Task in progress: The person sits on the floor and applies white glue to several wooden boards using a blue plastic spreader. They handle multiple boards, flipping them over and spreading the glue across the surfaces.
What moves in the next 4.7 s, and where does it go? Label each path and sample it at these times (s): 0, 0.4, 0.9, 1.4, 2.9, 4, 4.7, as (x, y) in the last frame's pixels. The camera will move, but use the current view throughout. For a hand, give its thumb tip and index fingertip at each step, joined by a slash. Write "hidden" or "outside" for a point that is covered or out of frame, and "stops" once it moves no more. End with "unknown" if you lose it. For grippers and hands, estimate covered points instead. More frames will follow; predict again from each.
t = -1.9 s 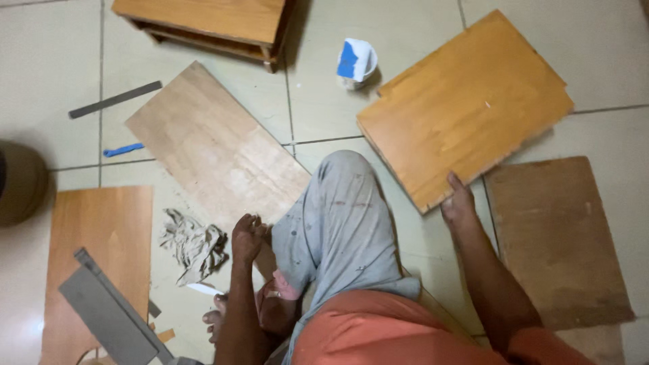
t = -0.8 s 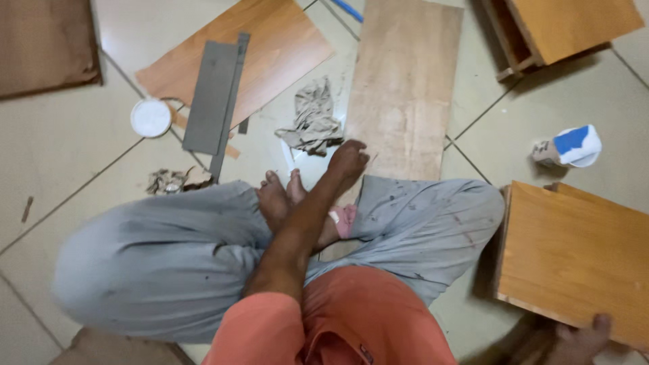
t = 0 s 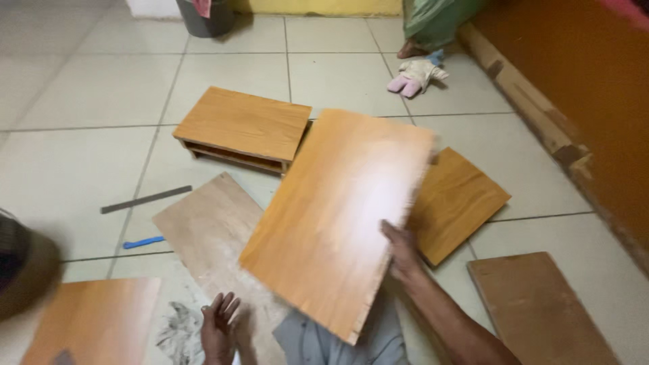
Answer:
wood-grain laminate sheet with gray back: (340, 218) (239, 261) (246, 261) (247, 256) (241, 250) (238, 252) (242, 247)
thick bare wooden board: (343, 221) (250, 261) (256, 259) (243, 255) (239, 246) stops
left hand: (211, 299)/(227, 294) (160, 294)/(175, 289) (139, 302)/(143, 304) (169, 350)/(176, 345) (231, 329)/(211, 317) (227, 308)/(200, 293) (236, 319)/(217, 306)
right hand: (384, 226)/(375, 224) (280, 252)/(273, 254) (282, 250)/(278, 250) (259, 271)/(258, 280) (251, 281)/(252, 250) (243, 255)/(244, 226) (249, 293)/(243, 270)

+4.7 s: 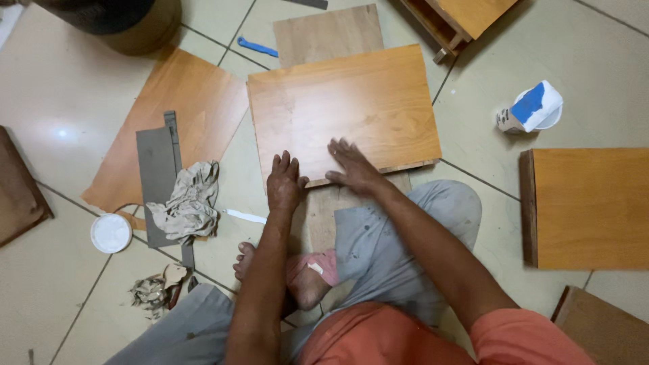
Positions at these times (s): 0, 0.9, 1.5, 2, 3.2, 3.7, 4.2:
wood-grain laminate sheet with gray back: (343, 115) (343, 114) (338, 124) (328, 61) (340, 119) stops
left hand: (306, 181)/(295, 160) (297, 178)/(290, 163) (261, 172)/(250, 163) (227, 146)/(217, 131) (241, 173)/(235, 167) (271, 175)/(253, 162) (269, 177)/(258, 165)
right hand: (328, 171)/(333, 142) (434, 146)/(447, 127) (430, 135)/(445, 118) (460, 94)/(461, 81) (444, 139)/(454, 127) (425, 152)/(437, 130) (424, 154)/(433, 130)

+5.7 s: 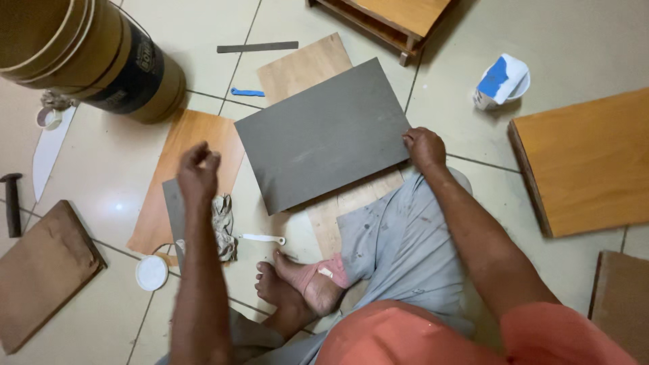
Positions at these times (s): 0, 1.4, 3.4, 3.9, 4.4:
wood-grain laminate sheet with gray back: (324, 135) (341, 131) stops
left hand: (217, 155)/(206, 145) (294, 187)/(292, 180) unknown
right hand: (401, 136)/(402, 134) (297, 203)/(270, 185) (409, 252)/(409, 233) (401, 262)/(398, 258) (397, 264)/(391, 264)

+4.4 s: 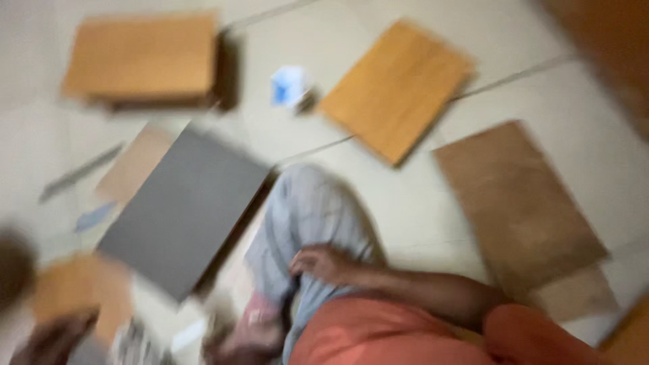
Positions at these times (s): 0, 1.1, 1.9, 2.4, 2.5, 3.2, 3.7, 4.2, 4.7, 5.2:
white glue tub: (293, 91) (293, 91) (297, 94) (245, 185) (237, 205) (242, 208) (249, 214) (254, 218) (249, 210) (243, 210)
blue plastic spreader: (286, 87) (286, 87) (286, 87) (242, 191) (235, 212) (231, 217) (241, 222) (214, 226) (152, 227) (232, 214)
left hand: (79, 321)/(84, 317) (82, 348)/(89, 341) (101, 342)/(109, 340) (147, 289)/(145, 280) (173, 273)/(170, 271) (233, 232)/(230, 238) (241, 234)/(233, 240) (204, 235)/(190, 228) (147, 255)/(140, 245) (233, 219)/(231, 216)
right hand: (296, 269)/(293, 272) (284, 152)/(284, 146) (309, 89)/(309, 85) (261, 175)/(256, 165) (254, 195)/(249, 185) (259, 205)/(256, 191) (265, 210)/(263, 197) (267, 210)/(263, 198) (264, 201)/(261, 189) (258, 206)/(253, 192)

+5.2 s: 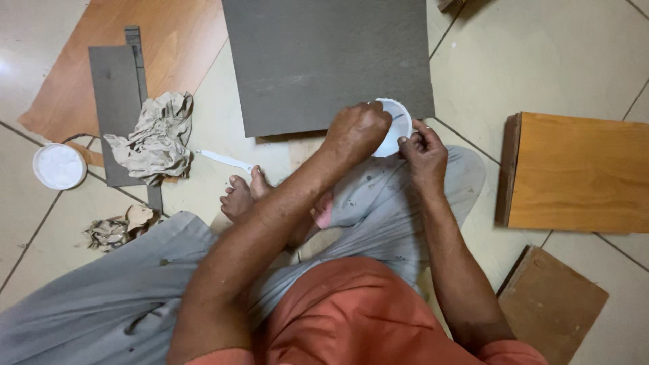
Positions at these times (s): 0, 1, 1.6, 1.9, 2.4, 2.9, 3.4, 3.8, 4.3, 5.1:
white glue tub: (387, 128) (379, 140) (382, 143) (393, 136) (428, 103) (424, 92) (425, 94) (426, 95) (425, 97) (487, 90)
blue plastic spreader: (383, 124) (376, 133) (375, 142) (360, 133) (296, 50) (308, 96) (323, 120) (267, 100) (234, 106) (305, 92)
left hand: (378, 128)/(378, 123) (369, 141)/(370, 139) (367, 149)/(363, 146) (346, 126)/(342, 122) (289, 61)/(283, 52) (308, 121)/(306, 120) (314, 130)/(312, 127) (258, 97)/(247, 107) (225, 102)/(209, 111) (287, 101)/(282, 94)
right hand: (400, 139)/(407, 122) (392, 148)/(401, 129) (392, 156)/(404, 140) (402, 147)/(413, 133) (440, 117)/(448, 106) (439, 106)/(441, 99) (438, 109)/(440, 103) (440, 111)/(442, 104) (442, 113)/(444, 105) (495, 105)/(500, 99)

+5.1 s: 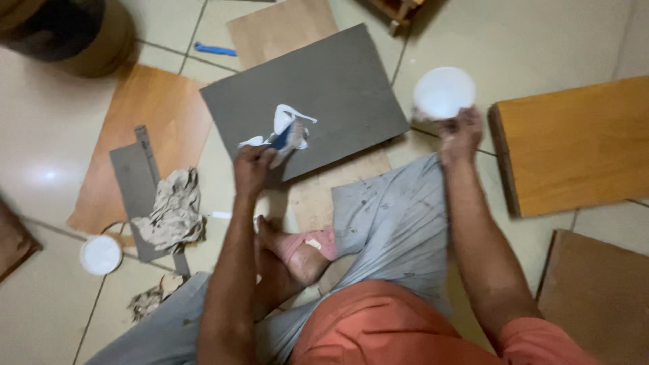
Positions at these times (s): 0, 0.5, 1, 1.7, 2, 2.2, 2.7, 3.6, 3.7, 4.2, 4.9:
wood-grain laminate sheet with gray back: (306, 104) (306, 104) (306, 104) (310, 107) (314, 112) (312, 117) (309, 124) (310, 126) (311, 126) (311, 126) (320, 127)
white glue tub: (443, 95) (459, 106) (464, 101) (446, 94) (446, 94) (446, 94) (446, 94) (446, 94) (446, 94) hidden hidden
blue plastic spreader: (287, 140) (291, 148) (296, 152) (238, 157) (229, 175) (227, 173) (223, 171) (237, 146) (234, 142) (270, 136) (170, 96)
left hand: (271, 152)/(266, 148) (282, 160)/(277, 152) (290, 163)/(287, 158) (233, 165)/(229, 164) (223, 179)/(225, 180) (221, 178)/(226, 178) (216, 177)/(220, 174) (232, 155)/(226, 151) (232, 154)/(226, 151) (264, 145)/(260, 139) (171, 102)/(163, 105)
right hand: (462, 104)/(467, 97) (475, 107)/(469, 105) (491, 111)/(474, 106) (391, 92)/(402, 73) (376, 74)/(381, 62) (374, 75)/(379, 63) (371, 82)/(380, 64) (354, 106)/(378, 68) (354, 105)/(378, 68) (356, 108)/(380, 69) (364, 113)/(383, 76)

